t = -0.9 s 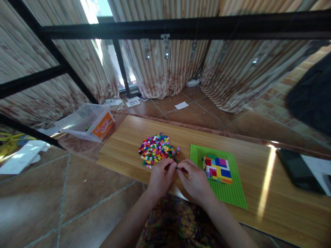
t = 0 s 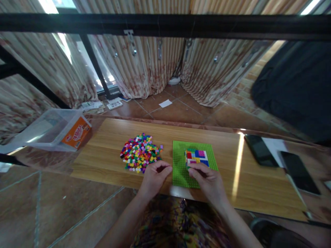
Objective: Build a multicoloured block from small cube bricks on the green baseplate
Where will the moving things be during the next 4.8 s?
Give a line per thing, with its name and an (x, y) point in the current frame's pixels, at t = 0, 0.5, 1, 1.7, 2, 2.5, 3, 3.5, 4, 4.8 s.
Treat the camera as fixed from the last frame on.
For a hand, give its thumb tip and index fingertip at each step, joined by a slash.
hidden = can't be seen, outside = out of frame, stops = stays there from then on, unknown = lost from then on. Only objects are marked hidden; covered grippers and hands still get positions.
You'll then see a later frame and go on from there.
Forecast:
dark green cube brick: (187, 167) (196, 151) (188, 150) (190, 150) (189, 150) (189, 150) hidden hidden hidden hidden
left hand: (172, 167)/(172, 170) (171, 153)/(175, 151) (184, 152)/(189, 151) (186, 157)/(189, 152) (187, 159)/(189, 152) (187, 159)/(189, 151) (187, 161)/(189, 152) (188, 162)/(190, 152) (174, 172)/(179, 163) (166, 170)/(164, 180)
right hand: (190, 169)/(188, 167) (196, 154)/(195, 150) (191, 152)/(188, 155) (193, 152)/(191, 152) (192, 153)/(190, 152) (194, 154)/(190, 151) (192, 156)/(190, 151) (192, 159)/(187, 153) (187, 157)/(183, 153) (166, 174)/(164, 178)

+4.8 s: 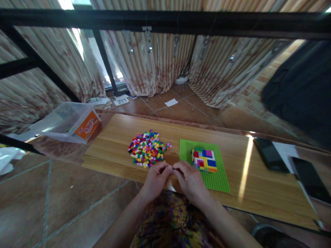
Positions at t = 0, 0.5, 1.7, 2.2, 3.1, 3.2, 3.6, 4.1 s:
dark green cube brick: (172, 168) (201, 152) (198, 149) hidden hidden hidden hidden hidden
left hand: (173, 166)/(172, 175) (169, 155)/(171, 155) (191, 159)/(195, 150) (192, 160)/(195, 150) (162, 173)/(167, 167) stops
right hand: (174, 170)/(172, 174) (204, 154)/(200, 154) (205, 153)/(200, 151) (202, 156)/(197, 151) (171, 154)/(166, 155) (168, 152)/(164, 152) (167, 153)/(164, 154) (167, 155)/(165, 154)

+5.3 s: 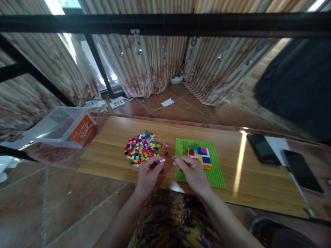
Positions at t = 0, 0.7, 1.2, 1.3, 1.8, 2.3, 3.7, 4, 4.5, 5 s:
light purple cube brick: (162, 161) (184, 164) (190, 167) (191, 167) (191, 167) (191, 167) (157, 166) stops
green cube brick: (174, 159) (196, 148) (197, 148) (198, 148) (197, 148) (197, 149) hidden hidden hidden hidden
left hand: (165, 163)/(164, 160) (184, 166)/(183, 153) (191, 170)/(190, 149) (191, 171)/(190, 149) (191, 171)/(190, 149) (191, 171)/(191, 149) (158, 167)/(160, 166) (154, 167)/(157, 162) stops
right hand: (176, 159)/(173, 162) (198, 149)/(195, 150) (199, 148)/(196, 148) (200, 148)/(198, 148) (198, 147)/(197, 146) (198, 148)/(197, 144) (168, 160)/(166, 159) (164, 153)/(159, 152) (164, 150)/(160, 150) (156, 150)/(156, 152)

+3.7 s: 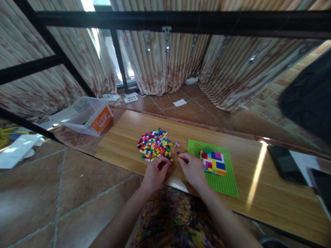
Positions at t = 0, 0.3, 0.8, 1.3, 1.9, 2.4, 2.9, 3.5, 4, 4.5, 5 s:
dark green cube brick: hidden hidden hidden hidden (169, 148) (192, 168) (211, 167) (200, 154) (204, 151) (206, 149) (212, 150)
left hand: (169, 164)/(171, 164) (165, 164)/(168, 159) (165, 165)/(168, 160) (166, 165)/(168, 162) (166, 164)/(168, 161) (188, 167)/(190, 163) (216, 167)/(212, 166) (201, 157)/(202, 153) (203, 156)/(207, 148) (204, 152)/(206, 144) (210, 150)/(213, 150)
right hand: (179, 159)/(177, 158) (175, 151)/(171, 150) (175, 148)/(171, 148) (167, 147)/(167, 150) (171, 147)/(170, 149) (197, 170)/(191, 167) (213, 168)/(210, 166) (220, 155)/(216, 152) (213, 154)/(210, 151) (212, 155)/(213, 149) (215, 153)/(213, 148)

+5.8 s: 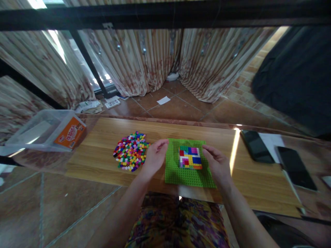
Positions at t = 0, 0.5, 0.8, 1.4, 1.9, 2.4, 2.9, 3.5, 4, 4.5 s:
left hand: (167, 145)/(170, 142) (136, 153)/(140, 153) (142, 151)/(143, 151) (156, 150)/(160, 149) (183, 152)/(187, 150) (184, 151)/(189, 145) (178, 148)/(180, 140) (184, 149)/(185, 145) (180, 147)/(180, 143) (150, 146)/(154, 146)
right hand: (202, 150)/(202, 147) (216, 166)/(215, 164) (215, 166)/(214, 163) stops

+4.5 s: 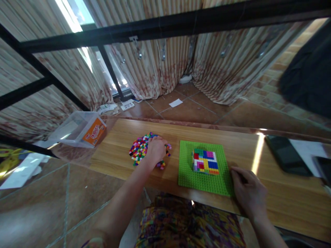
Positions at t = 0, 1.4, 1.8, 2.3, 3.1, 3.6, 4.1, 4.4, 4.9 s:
left hand: (164, 146)/(168, 147) (197, 154)/(201, 154) (196, 154)/(199, 155) (197, 152)/(200, 156) (199, 153)/(200, 147) (173, 152)/(177, 148) (153, 152)/(157, 154) (157, 151)/(159, 156) (160, 152)/(162, 155)

